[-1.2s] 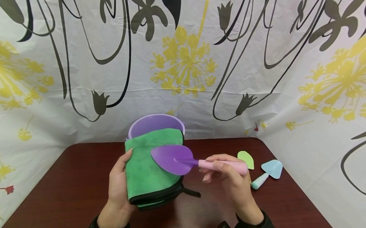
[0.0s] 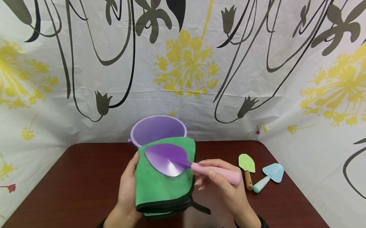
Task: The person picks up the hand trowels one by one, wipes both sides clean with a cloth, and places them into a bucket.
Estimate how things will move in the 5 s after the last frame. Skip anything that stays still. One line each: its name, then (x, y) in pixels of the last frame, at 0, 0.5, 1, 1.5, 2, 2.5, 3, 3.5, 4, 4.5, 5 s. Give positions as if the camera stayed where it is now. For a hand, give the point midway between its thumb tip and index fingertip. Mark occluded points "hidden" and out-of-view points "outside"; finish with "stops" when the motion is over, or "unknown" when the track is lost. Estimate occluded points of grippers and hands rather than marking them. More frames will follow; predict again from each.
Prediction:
green cloth with black trim: (166, 178) (177, 186) (172, 185) (167, 181) (152, 172) (150, 170) (164, 179) (174, 186) (169, 183) (159, 175) (150, 168)
purple trowel with pink handle: (190, 165) (187, 167) (186, 168) (190, 166) (201, 164) (204, 164) (197, 165) (188, 167) (186, 166) (191, 164) (195, 163)
left hand: (148, 153) (163, 165) (158, 165) (154, 154) (136, 149) (132, 149) (148, 153) (161, 163) (155, 160) (142, 150) (134, 146)
right hand: (206, 169) (201, 172) (199, 173) (204, 171) (216, 168) (218, 166) (212, 168) (203, 171) (200, 172) (205, 170) (207, 167)

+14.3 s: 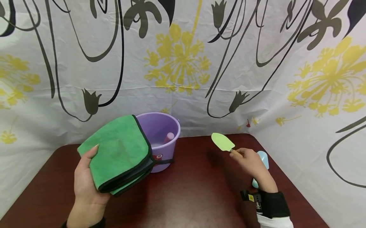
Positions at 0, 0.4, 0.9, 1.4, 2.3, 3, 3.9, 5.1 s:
green cloth with black trim: (118, 153) (114, 153) (117, 154) (151, 162) (178, 169) (178, 166) (170, 160) (174, 165)
lime green trowel with wooden handle: (230, 149) (221, 151) (204, 164) (192, 173) (204, 177) (203, 174) (194, 170) (201, 174)
left hand: (99, 145) (98, 144) (107, 147) (154, 169) (195, 179) (194, 176) (179, 170) (186, 177)
right hand: (233, 155) (226, 158) (211, 173) (200, 182) (197, 184) (200, 181) stops

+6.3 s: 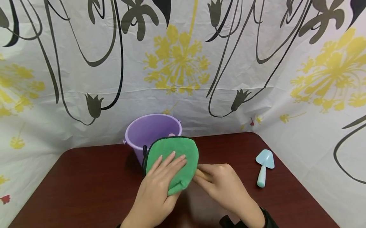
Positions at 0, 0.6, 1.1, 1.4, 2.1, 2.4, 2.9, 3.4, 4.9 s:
green cloth with black trim: (173, 163) (160, 156) (163, 158) (172, 164) (184, 176) (182, 172) (170, 162) (162, 159) (184, 174)
lime green trowel with wooden handle: (198, 172) (190, 168) (193, 168) (195, 168) (213, 170) (210, 170) (195, 166) (194, 167) (214, 171)
left hand: (185, 173) (169, 161) (172, 164) (184, 173) (200, 187) (194, 183) (181, 172) (168, 161) (199, 185)
right hand: (194, 178) (199, 180) (200, 176) (200, 174) (204, 171) (201, 170) (199, 172) (201, 177) (204, 171)

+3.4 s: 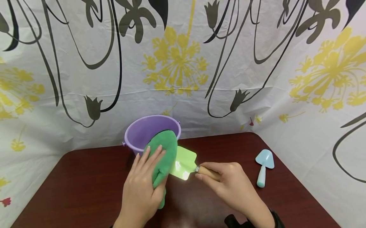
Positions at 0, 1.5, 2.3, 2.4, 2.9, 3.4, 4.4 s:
green cloth with black trim: (160, 160) (182, 175) (171, 163) (168, 161) (159, 158) (161, 157) (182, 176)
lime green trowel with wooden handle: (192, 167) (213, 171) (195, 167) (193, 165) (191, 165) (192, 166) (213, 171)
left hand: (167, 162) (197, 185) (182, 173) (181, 171) (170, 162) (172, 164) (201, 187)
right hand: (200, 178) (202, 172) (198, 172) (198, 172) (198, 174) (199, 174) (201, 170)

